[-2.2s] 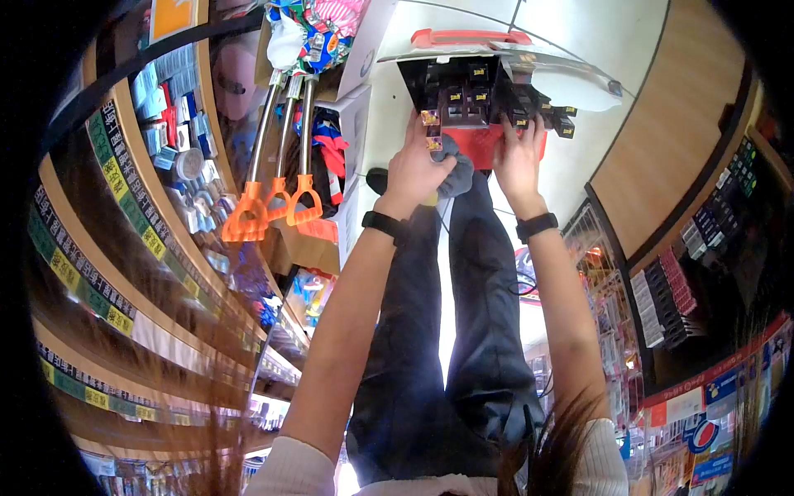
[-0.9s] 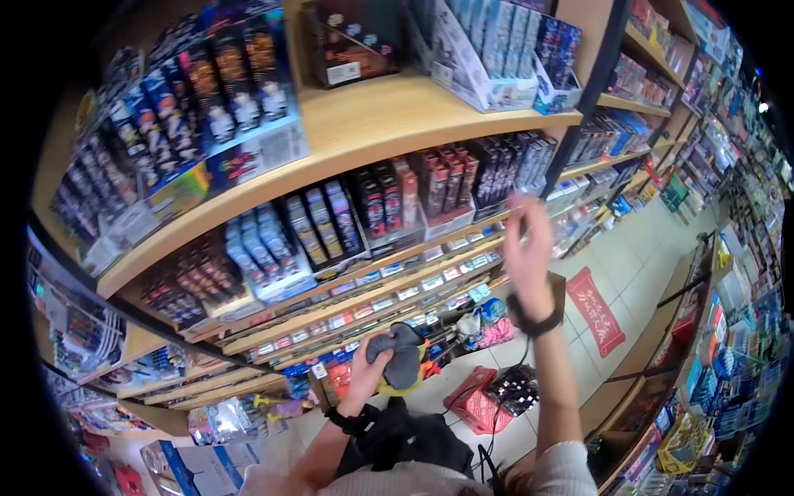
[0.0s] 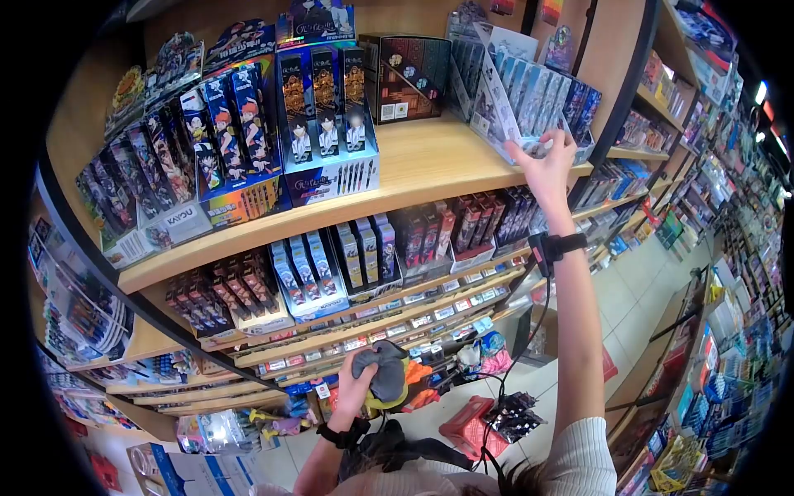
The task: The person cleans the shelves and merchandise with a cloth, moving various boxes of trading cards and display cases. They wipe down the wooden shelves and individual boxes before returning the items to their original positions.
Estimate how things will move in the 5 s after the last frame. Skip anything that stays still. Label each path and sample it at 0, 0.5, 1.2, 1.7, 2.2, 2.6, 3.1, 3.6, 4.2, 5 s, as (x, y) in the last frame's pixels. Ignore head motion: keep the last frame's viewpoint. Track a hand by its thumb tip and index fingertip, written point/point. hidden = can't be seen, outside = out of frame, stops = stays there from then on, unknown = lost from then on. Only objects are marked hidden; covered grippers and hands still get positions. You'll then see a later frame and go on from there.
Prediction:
gray and yellow cleaning cloth: (385, 372) (396, 374) (561, 394) (515, 445) (502, 453) (483, 446) (466, 448) (465, 448) (461, 407) (431, 360)
light blue display box: (521, 102) (542, 127) (612, 356) (539, 440) (515, 447) (498, 432) (479, 428) stops
dark blue display box: (581, 112) hidden hidden hidden hidden hidden hidden hidden hidden (563, 110)
left hand: (375, 363)/(371, 349) (387, 363)/(384, 348) (564, 388)/(571, 339) (519, 441)/(526, 422) (504, 450)/(509, 433) (485, 440)/(485, 426) (469, 441)/(465, 432) (468, 440)/(464, 429) (457, 403)/(459, 384) (429, 356)/(429, 332)
right hand: (510, 143)/(545, 136) (550, 176)/(581, 173) (591, 398)/(615, 394) (509, 464)/(525, 468) (491, 470)/(505, 471) (487, 457)/(499, 452) (478, 446)/(486, 436) (477, 446)/(483, 438) (511, 406)/(522, 395) (563, 145)/(601, 130)

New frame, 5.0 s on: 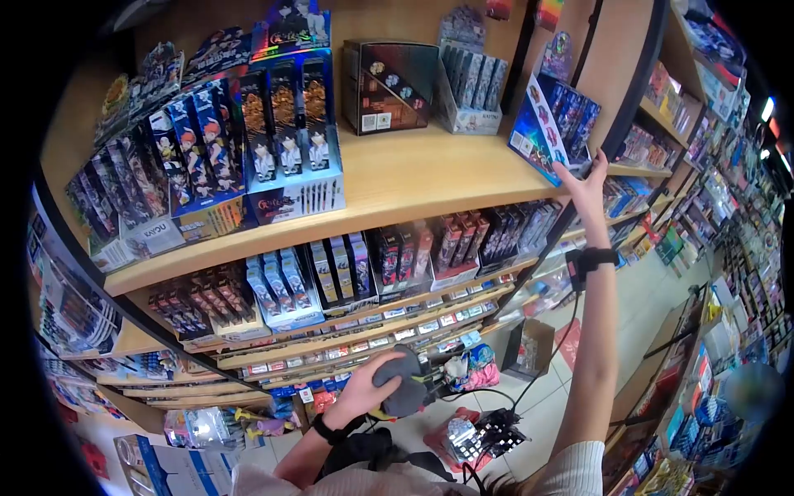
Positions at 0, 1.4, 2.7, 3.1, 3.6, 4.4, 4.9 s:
gray and yellow cleaning cloth: (402, 381) (462, 465) (476, 462) (474, 461) (469, 460) (490, 447) (488, 435)
dark blue display box: (556, 124) (567, 476) (500, 458) (495, 459) (500, 454) (516, 444) hidden
left hand: (400, 377)/(402, 352) (466, 464)/(481, 449) (473, 465)/(482, 457) (472, 464)/(480, 456) (467, 463)/(476, 454) (484, 461)/(495, 449) (485, 436)/(495, 419)
right hand: (556, 161)/(599, 146) (506, 495)/outside (447, 469)/(463, 479) (448, 466)/(452, 470) (455, 465)/(461, 468) (465, 484)/(482, 481) (487, 434)/(478, 425)

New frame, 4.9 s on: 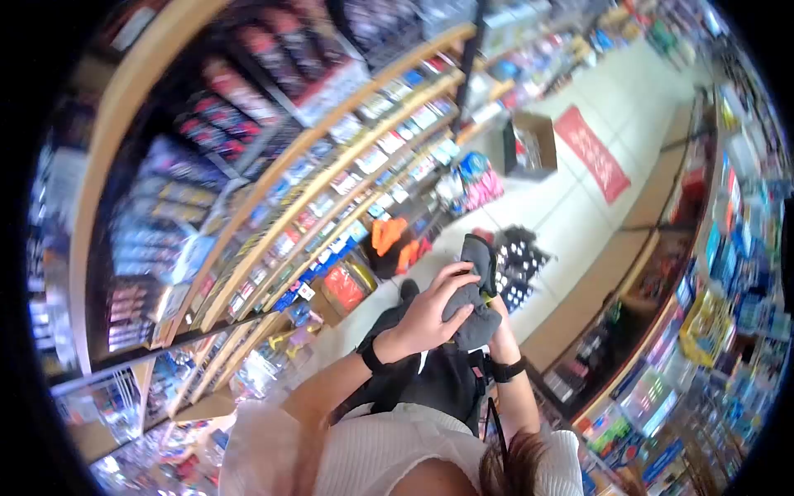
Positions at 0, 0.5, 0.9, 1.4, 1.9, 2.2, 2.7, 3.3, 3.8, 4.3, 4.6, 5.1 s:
gray and yellow cleaning cloth: (473, 304) (327, 289) (232, 255) (237, 339) (218, 392) (221, 372) (215, 339) (201, 331) (244, 305) (277, 290) (254, 284) (283, 302)
dark anime-print closed box: hidden hidden hidden hidden hidden hidden hidden hidden (263, 66) (318, 15) (347, 11) (455, 89)
left hand: (470, 305)/(477, 277) (332, 315)/(299, 259) (241, 261)/(195, 233) (248, 342)/(199, 327) (223, 396)/(195, 397) (222, 375)/(189, 375) (218, 340)/(180, 328) (204, 334)/(162, 317) (195, 282)/(174, 171) (259, 279)/(181, 176) (252, 286)/(186, 192) (257, 285)/(217, 198)
right hand: (484, 286)/(472, 274) (323, 280)/(313, 270) (167, 170)/(146, 113) unknown

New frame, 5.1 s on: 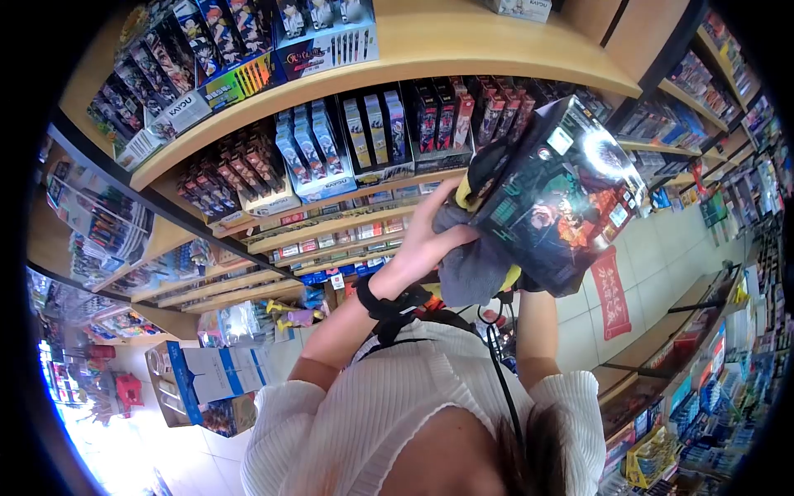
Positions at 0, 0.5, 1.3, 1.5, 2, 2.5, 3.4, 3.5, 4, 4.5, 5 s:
gray and yellow cleaning cloth: (474, 248) (436, 205) (430, 191) (444, 225) (457, 210) (386, 225) (400, 204) (401, 205) (446, 255) (444, 260) (409, 298)
dark anime-print closed box: (558, 196) (528, 182) (490, 236) (521, 212) (512, 230) (502, 213) (497, 200) (485, 201) (497, 195) (492, 164) (403, 179)
left hand: (471, 230)/(470, 174) (444, 220)/(453, 185) (454, 162)/(461, 135) (458, 211)/(461, 184) (500, 207)/(512, 186) (406, 179)/(411, 166) (386, 166)/(382, 146) (383, 155)/(383, 142) (446, 208)/(458, 199) (460, 257)/(433, 194) (411, 263)/(405, 232)
right hand: (569, 204)/(534, 179) (569, 207)/(544, 184) (536, 233)/(523, 217) (565, 224)/(554, 213) (481, 260)/(527, 195) (536, 253)/(560, 209) (545, 216)/(528, 203) (536, 217)/(509, 203) (543, 216)/(515, 199) (531, 219)/(509, 225) (499, 204)/(514, 126)

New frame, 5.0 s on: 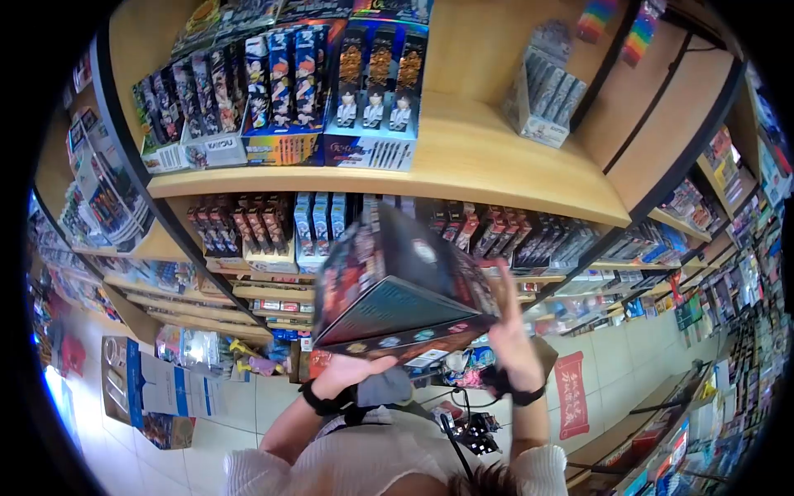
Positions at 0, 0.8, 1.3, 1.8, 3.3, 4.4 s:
gray and yellow cleaning cloth: (385, 387) (316, 408) (240, 454) (215, 417) (252, 433) (287, 434)
dark anime-print closed box: (403, 285) (281, 323) (179, 397) (165, 357) (231, 403) (263, 420)
small gray display box: (546, 99) (541, 93) (550, 181) (540, 323) (323, 386) (317, 363)
left hand: (393, 357)/(393, 329) (295, 376)/(292, 360) (203, 426)/(191, 410) (181, 382)/(175, 373) (246, 419)/(242, 417) (280, 428)/(275, 426)
right hand: (482, 328)/(510, 257) (521, 113)/(582, 108) (595, 225)/(615, 181) (540, 356)/(587, 326) (316, 412)/(332, 384) (287, 370)/(285, 361)

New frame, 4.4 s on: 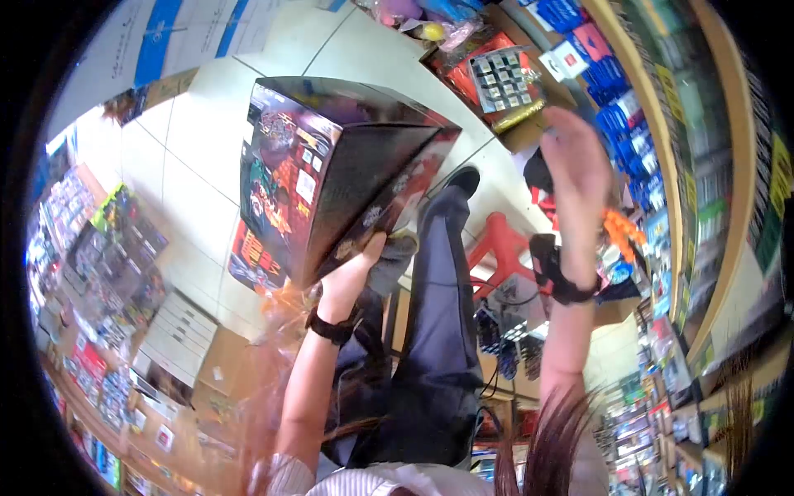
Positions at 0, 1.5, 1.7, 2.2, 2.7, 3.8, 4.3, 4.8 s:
gray and yellow cleaning cloth: (391, 260) outside outside outside hidden hidden hidden hidden
left hand: (381, 233)/(366, 209) outside outside unknown

